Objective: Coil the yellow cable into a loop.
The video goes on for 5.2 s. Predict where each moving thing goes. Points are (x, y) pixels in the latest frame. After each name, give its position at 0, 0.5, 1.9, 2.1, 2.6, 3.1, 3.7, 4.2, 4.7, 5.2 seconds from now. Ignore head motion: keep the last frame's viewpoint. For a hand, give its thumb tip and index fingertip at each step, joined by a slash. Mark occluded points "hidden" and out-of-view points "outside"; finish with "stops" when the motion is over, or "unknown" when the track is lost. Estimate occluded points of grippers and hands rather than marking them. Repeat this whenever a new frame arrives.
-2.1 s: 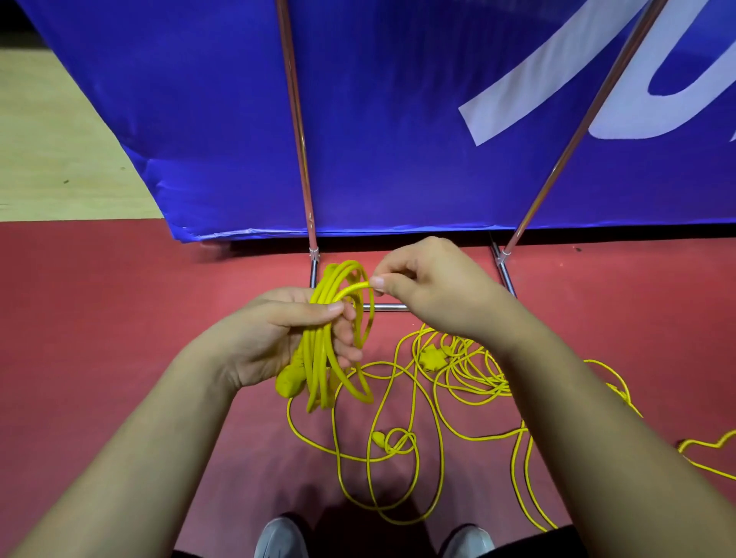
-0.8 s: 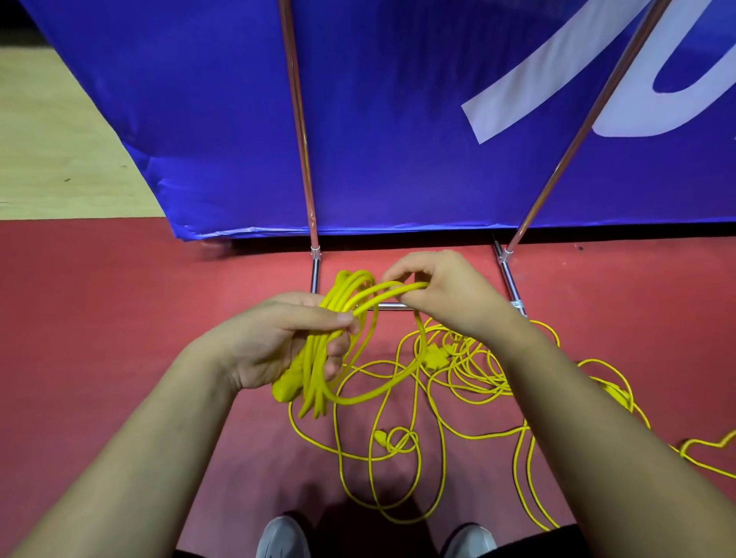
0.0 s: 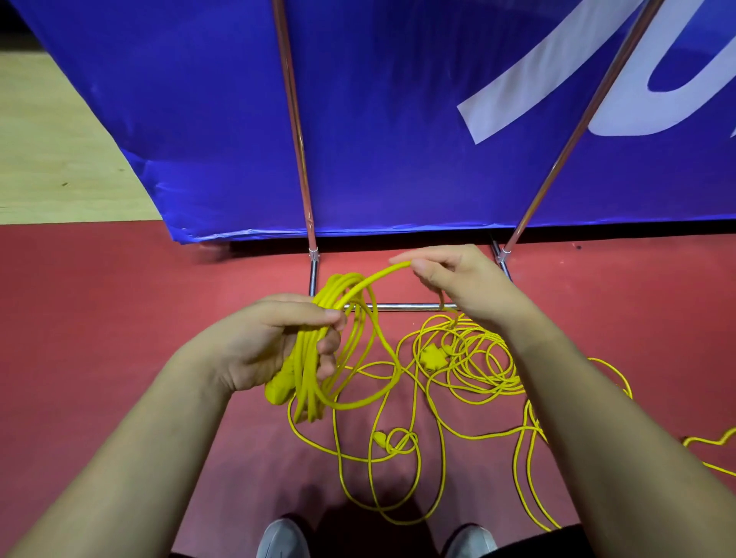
yellow extension cable: (320, 343) (326, 329) (324, 341) (319, 324) (287, 292) (323, 340) (311, 336) (327, 349) (336, 344) (326, 334)
left hand: (342, 327)/(344, 330) (343, 306)/(340, 316) (343, 314)/(339, 320) (327, 290)/(325, 301) (287, 242)/(309, 246) (332, 286)/(346, 306) (327, 289)/(342, 319) (359, 338)/(353, 333) (360, 344)/(354, 350) (340, 304)/(341, 310)
right hand: (411, 265)/(394, 264) (372, 309)/(378, 303) (377, 285)/(371, 281) (405, 289)/(402, 291) (390, 326)/(392, 329) (361, 279)/(368, 283) (371, 293)/(367, 294) (369, 315)/(356, 277) (389, 306)/(384, 287) (405, 304)/(398, 289)

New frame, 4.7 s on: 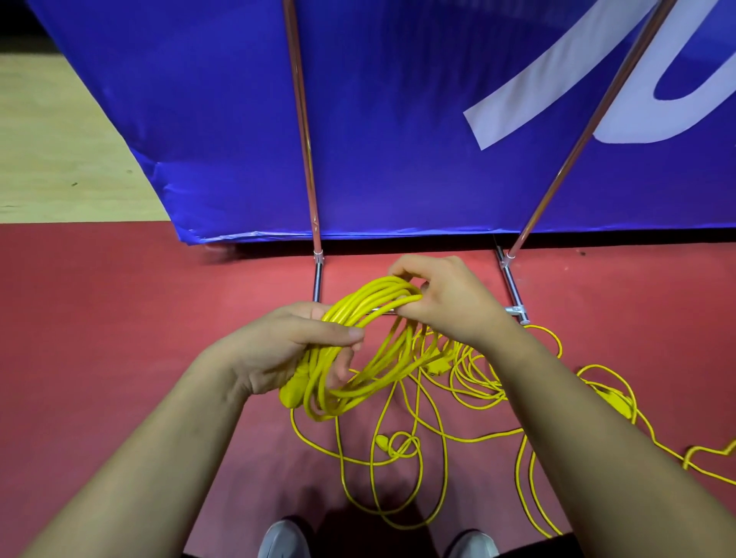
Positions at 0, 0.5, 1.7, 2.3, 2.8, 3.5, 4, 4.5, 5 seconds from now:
yellow extension cable: (343, 345) (333, 336) (319, 344) (326, 336) (298, 300) (322, 326) (323, 335) (322, 323) (316, 342)
left hand: (368, 345)/(361, 352) (349, 306)/(349, 312) (353, 329)/(356, 333) (344, 301)/(347, 312) (303, 263)/(327, 249) (346, 297)/(347, 302) (347, 326)/(356, 326) (335, 291)/(340, 300) (339, 314)/(351, 328)
right hand: (395, 309)/(391, 291) (411, 308)/(404, 292) (413, 286)/(405, 281) (402, 282)/(399, 287) (415, 327)/(423, 323) (378, 301)/(377, 301) (398, 290)/(397, 294) (381, 305)/(393, 315) (388, 282)/(386, 285)

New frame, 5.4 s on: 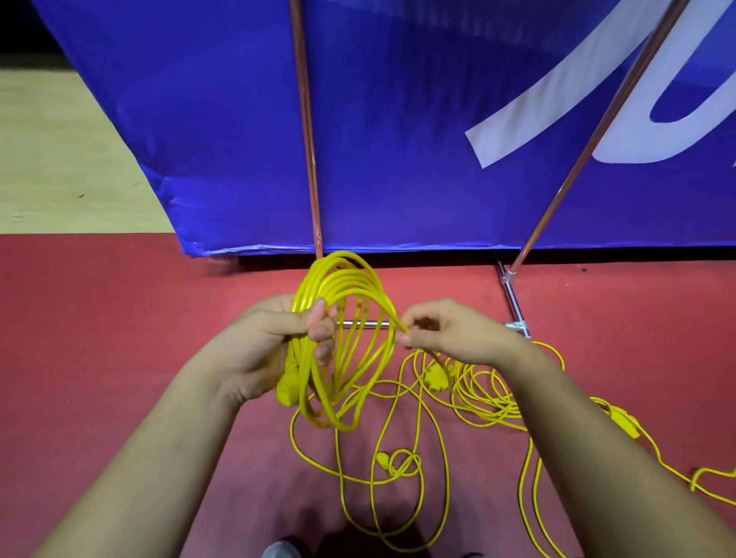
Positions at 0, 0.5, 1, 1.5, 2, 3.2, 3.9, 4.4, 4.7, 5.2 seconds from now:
yellow extension cable: (327, 341) (324, 361) (328, 355) (300, 315) (302, 344) (287, 312) (313, 342) (321, 355) (319, 343) (322, 364)
left hand: (337, 311)/(340, 317) (355, 342)/(361, 348) (354, 354)/(356, 353) (300, 285)/(301, 297) (306, 281)/(334, 311) (313, 286)/(319, 284) (331, 302)/(338, 302) (351, 336)/(363, 333) (336, 305)/(345, 311) (356, 351)/(368, 356)
right hand: (396, 337)/(404, 343) (383, 299)/(379, 297) (363, 332)/(367, 269) (410, 318)/(416, 328) (426, 279)/(412, 277) (397, 336)/(395, 345) (387, 330)/(382, 326) (374, 301)/(373, 311) (381, 318)/(376, 318) (376, 327)/(372, 326)

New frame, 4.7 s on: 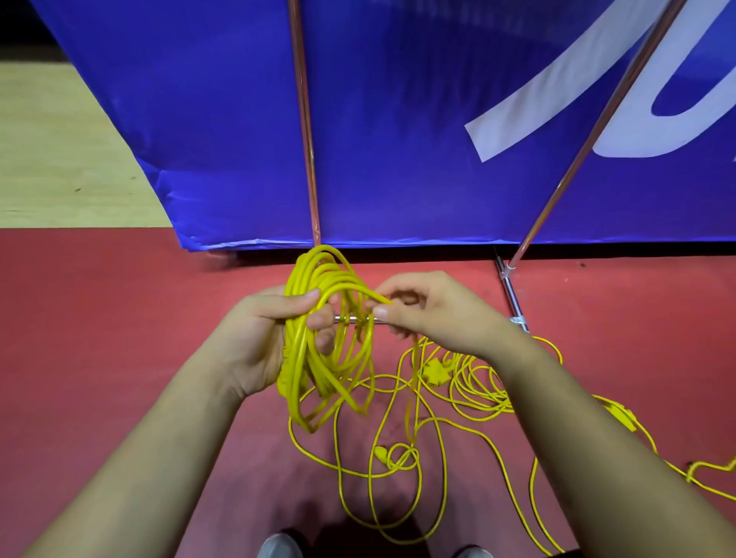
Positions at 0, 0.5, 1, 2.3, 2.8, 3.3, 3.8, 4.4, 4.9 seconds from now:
yellow extension cable: (316, 336) (319, 357) (309, 361) (359, 355) (366, 345) (364, 343) (342, 322) (296, 298) (324, 336)
left hand: (333, 298)/(342, 304) (353, 343)/(365, 349) (345, 334)/(352, 338) (343, 339)/(329, 340) (343, 341)/(346, 345) (361, 333)/(376, 341) (332, 283)/(334, 296) (303, 262)/(306, 290) (348, 308)/(344, 332)
right hand: (379, 311)/(374, 311) (374, 321)/(370, 319) (400, 311)/(402, 309) (407, 315)/(404, 314) (413, 298)/(413, 303) (404, 295)/(408, 297) (391, 313)/(393, 305) (402, 320)/(410, 321) (372, 296)/(369, 302)

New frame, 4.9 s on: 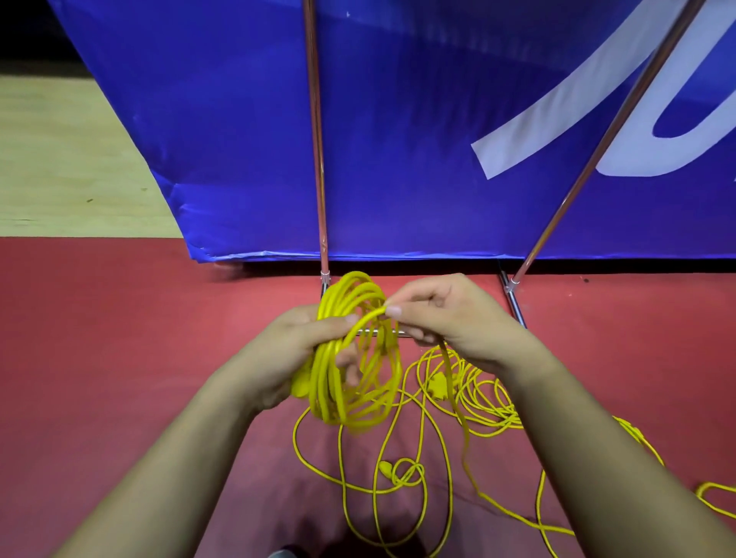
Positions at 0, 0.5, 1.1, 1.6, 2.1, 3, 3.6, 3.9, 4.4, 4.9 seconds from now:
yellow extension cable: (340, 350) (332, 358) (335, 359) (327, 371) (337, 354) (334, 346) (330, 347) (327, 350) (334, 349) (303, 314)
left hand: (364, 322)/(359, 346) (353, 343)/(366, 363) (366, 346)/(362, 348) (356, 368)/(354, 360) (357, 331)/(352, 323) (352, 327)/(347, 327) (357, 329)/(350, 343) (354, 326)/(356, 340) (360, 326)/(351, 336) (313, 277)/(311, 290)
right hand: (387, 311)/(384, 317) (420, 304)/(421, 311) (375, 314)/(381, 320) (426, 301)/(420, 304) (399, 341)/(399, 344) (384, 345)/(397, 345) (401, 320)/(406, 308) (415, 295)/(414, 294) (399, 305)/(391, 296) (418, 353)/(425, 348)

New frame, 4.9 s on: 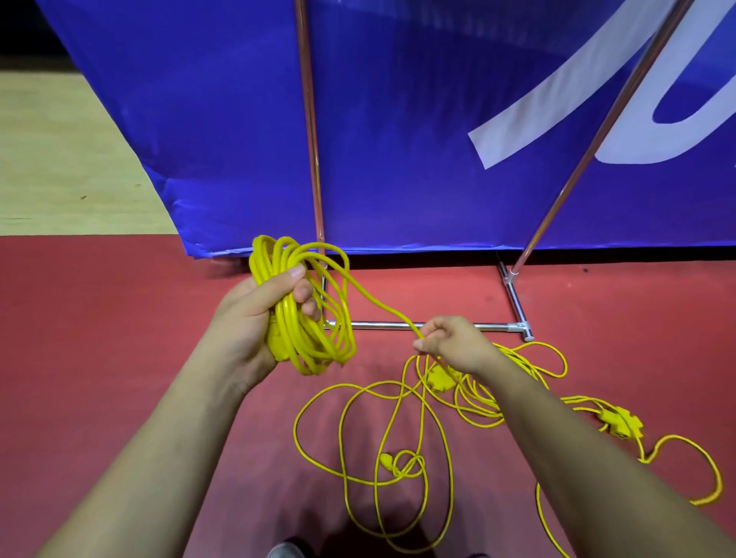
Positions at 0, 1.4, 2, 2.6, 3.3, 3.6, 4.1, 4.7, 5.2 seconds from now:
yellow extension cable: (299, 308) (332, 352) (313, 355) (321, 342) (327, 355) (323, 343) (296, 314) (328, 338) (346, 354)
left hand: (307, 271)/(305, 284) (356, 325)/(370, 337) (335, 323)/(343, 332) (342, 321)/(339, 326) (353, 338)/(353, 341) (335, 322)/(340, 313) (315, 286)/(330, 277) (345, 307)/(344, 302) (369, 334)/(383, 332)
right hand: (416, 345)/(423, 341) (379, 304)/(379, 316) (411, 297)/(411, 295) (407, 327)/(407, 329) (381, 311)/(368, 298) (403, 329)/(411, 337) (394, 331)/(401, 340) (399, 325)/(394, 324) (389, 290)/(389, 304)

